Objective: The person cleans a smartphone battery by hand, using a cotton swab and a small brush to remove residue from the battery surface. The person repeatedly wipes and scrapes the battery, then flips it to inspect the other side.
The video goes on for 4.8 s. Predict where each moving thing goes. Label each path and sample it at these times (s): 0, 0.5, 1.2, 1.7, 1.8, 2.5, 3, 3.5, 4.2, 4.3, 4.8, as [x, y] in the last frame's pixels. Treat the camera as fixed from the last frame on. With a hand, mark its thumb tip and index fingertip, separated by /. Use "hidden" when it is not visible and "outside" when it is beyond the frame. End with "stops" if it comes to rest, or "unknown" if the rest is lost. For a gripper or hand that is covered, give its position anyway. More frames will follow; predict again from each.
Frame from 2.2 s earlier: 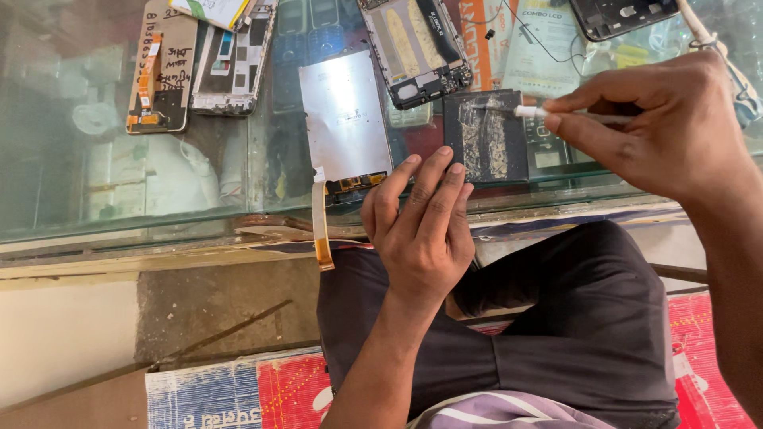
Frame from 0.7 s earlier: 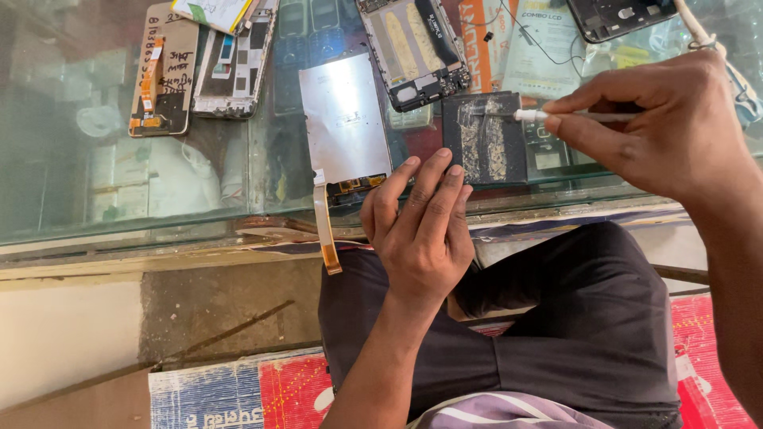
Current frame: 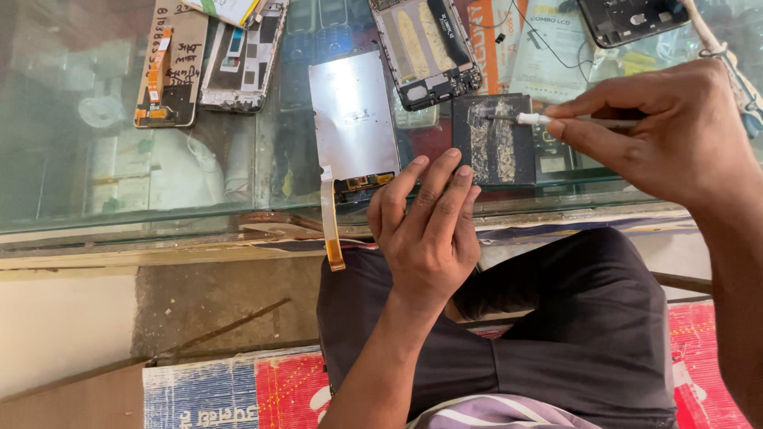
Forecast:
black phone battery: [494, 141] [494, 141] [494, 141] [494, 141] [483, 138] [510, 137] [513, 133] [514, 132] [510, 135] [511, 134] [517, 132]
white-handled screwdriver: [582, 122] [580, 124] [611, 92] [582, 105] [579, 105] [574, 108] [581, 159] [553, 170] [548, 164] [563, 156] [533, 171]
left hand: [473, 185]/[467, 168] [473, 186]/[467, 169] [467, 183]/[458, 163] [467, 186]/[453, 164] [469, 187]/[452, 166] [511, 189]/[493, 166] [528, 180]/[486, 122] [524, 180]/[484, 128] [519, 180]/[480, 128] [521, 181]/[480, 129] [513, 183]/[479, 135]
right hand: [552, 118]/[562, 101] [550, 121]/[559, 103] [614, 89]/[613, 85] [578, 101]/[581, 74] [576, 100]/[579, 75] [568, 107]/[567, 87] [571, 151]/[580, 137] [548, 161]/[553, 145] [543, 152]/[549, 139] [539, 152]/[544, 142] [531, 152]/[536, 142]

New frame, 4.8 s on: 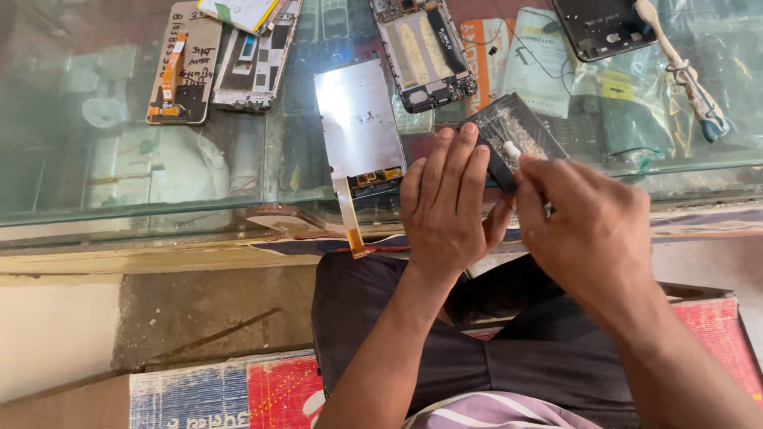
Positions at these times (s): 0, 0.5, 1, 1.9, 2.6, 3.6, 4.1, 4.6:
white-handled screwdriver: [531, 178] [529, 181] [518, 188] [554, 188] [563, 176] [637, 117] [613, 94] [613, 94]
white and blue toothbrush: [681, 69] [681, 69] [681, 69] [681, 69] [681, 69] [681, 69] [703, 55] [571, 173]
right hand: [529, 160]/[534, 151] [530, 172]/[534, 163] [524, 180]/[526, 169] [538, 186]/[542, 171] [552, 164]/[558, 151] [628, 116]/[626, 112] [704, 74]/[713, 68] [574, 183]/[563, 157]

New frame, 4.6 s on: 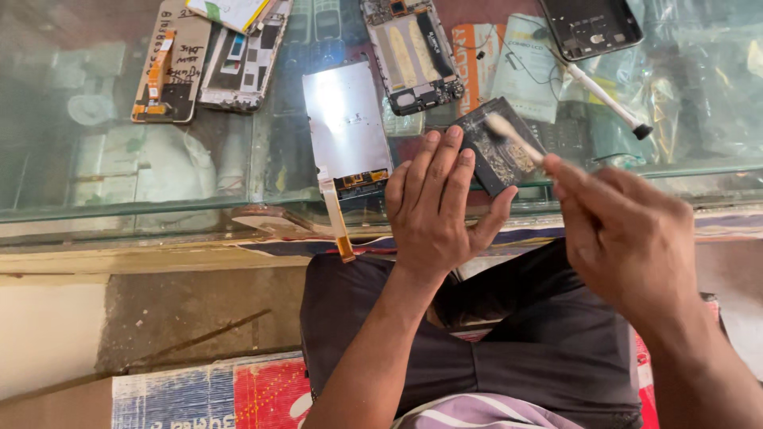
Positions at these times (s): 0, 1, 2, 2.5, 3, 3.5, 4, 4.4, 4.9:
white and blue toothbrush: [560, 173] [524, 211] [594, 224] [561, 218] [545, 157] [541, 169] [513, 197] [540, 162] [568, 185]
left hand: [511, 185]/[469, 150] [510, 190]/[452, 151] [505, 189]/[453, 150] [504, 190]/[454, 151] [504, 188]/[463, 156] [502, 189]/[466, 156] [502, 190]/[464, 153] [497, 184]/[470, 151] [493, 183]/[480, 148]
right hand: [564, 184]/[554, 157] [527, 217]/[509, 177] [592, 238]/[587, 204] [553, 228]/[545, 192] [524, 173]/[513, 139] [547, 183]/[538, 160] [524, 200]/[503, 165] [541, 174]/[530, 143] [575, 200]/[574, 173]

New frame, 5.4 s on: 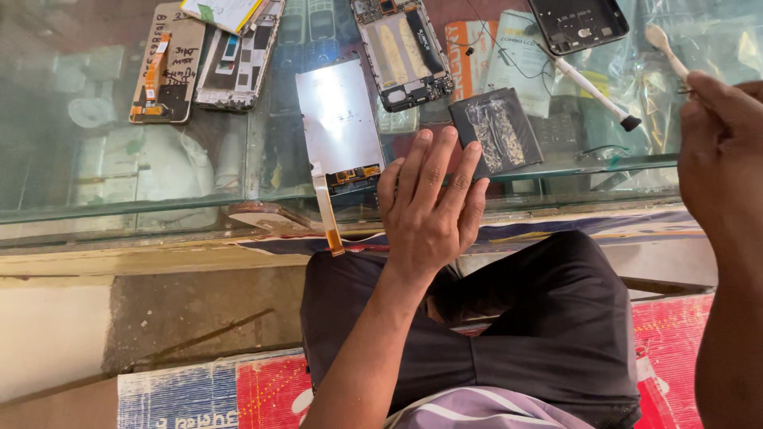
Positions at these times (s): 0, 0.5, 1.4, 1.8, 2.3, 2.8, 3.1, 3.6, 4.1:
black phone battery: [496, 133] [495, 134] [486, 130] [483, 133] [464, 129] [465, 135] [464, 135] [466, 142] [466, 142]
white-handled screwdriver: [589, 87] [588, 92] [576, 115] [573, 104] [581, 109] [557, 99] [553, 105] [557, 120] [553, 114]
left hand: [480, 181]/[473, 144] [481, 181]/[474, 144] [468, 178]/[469, 151] [470, 176]/[469, 153] [466, 178]/[461, 155] [459, 180]/[462, 148] [451, 186]/[455, 152] stops
right hand: [700, 116]/[701, 99] [601, 106]/[597, 83] [568, 120]/[559, 115] [565, 114]/[559, 109] [560, 116]/[566, 106] [544, 114]/[537, 97] [536, 122]/[520, 107] [528, 133]/[518, 116] [529, 126]/[515, 113]

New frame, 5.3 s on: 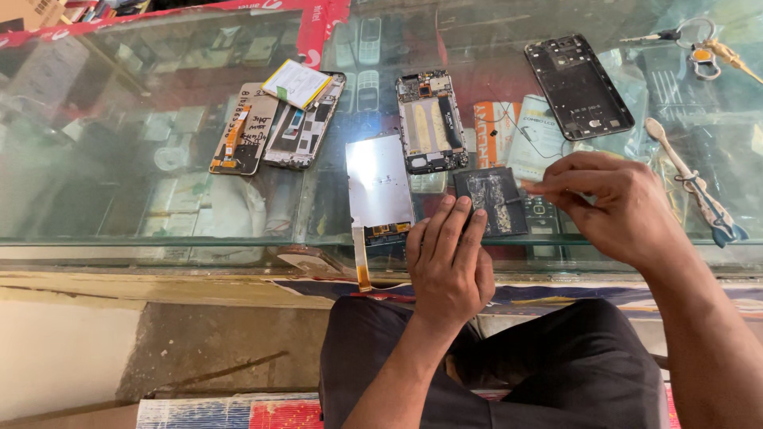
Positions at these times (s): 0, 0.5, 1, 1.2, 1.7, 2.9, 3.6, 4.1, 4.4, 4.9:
right hand: [545, 191]/[528, 178] [546, 188]/[533, 177] [551, 182]/[536, 172] [551, 181]/[540, 174] [546, 187]/[534, 177] [555, 194]/[545, 189] stops

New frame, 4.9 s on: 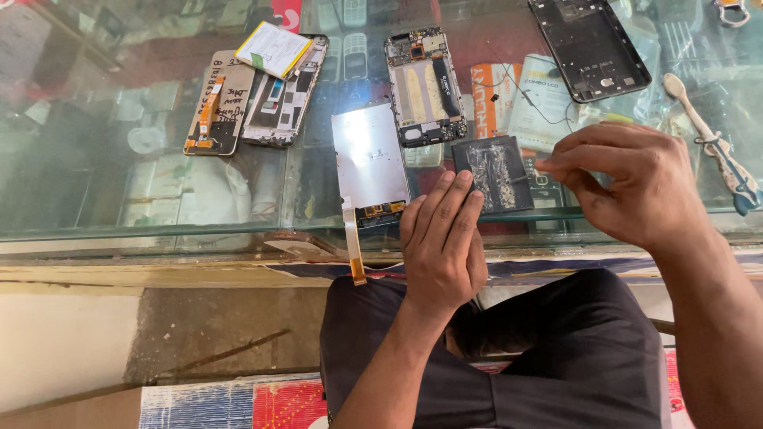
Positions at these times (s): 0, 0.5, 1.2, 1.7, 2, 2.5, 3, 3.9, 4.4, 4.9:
right hand: [561, 168]/[542, 160] [558, 165]/[541, 159] [569, 161]/[562, 155] [566, 161]/[554, 159] [562, 166]/[552, 162] [571, 165]/[557, 159] [565, 165]/[557, 162] [560, 174]/[551, 163] stops

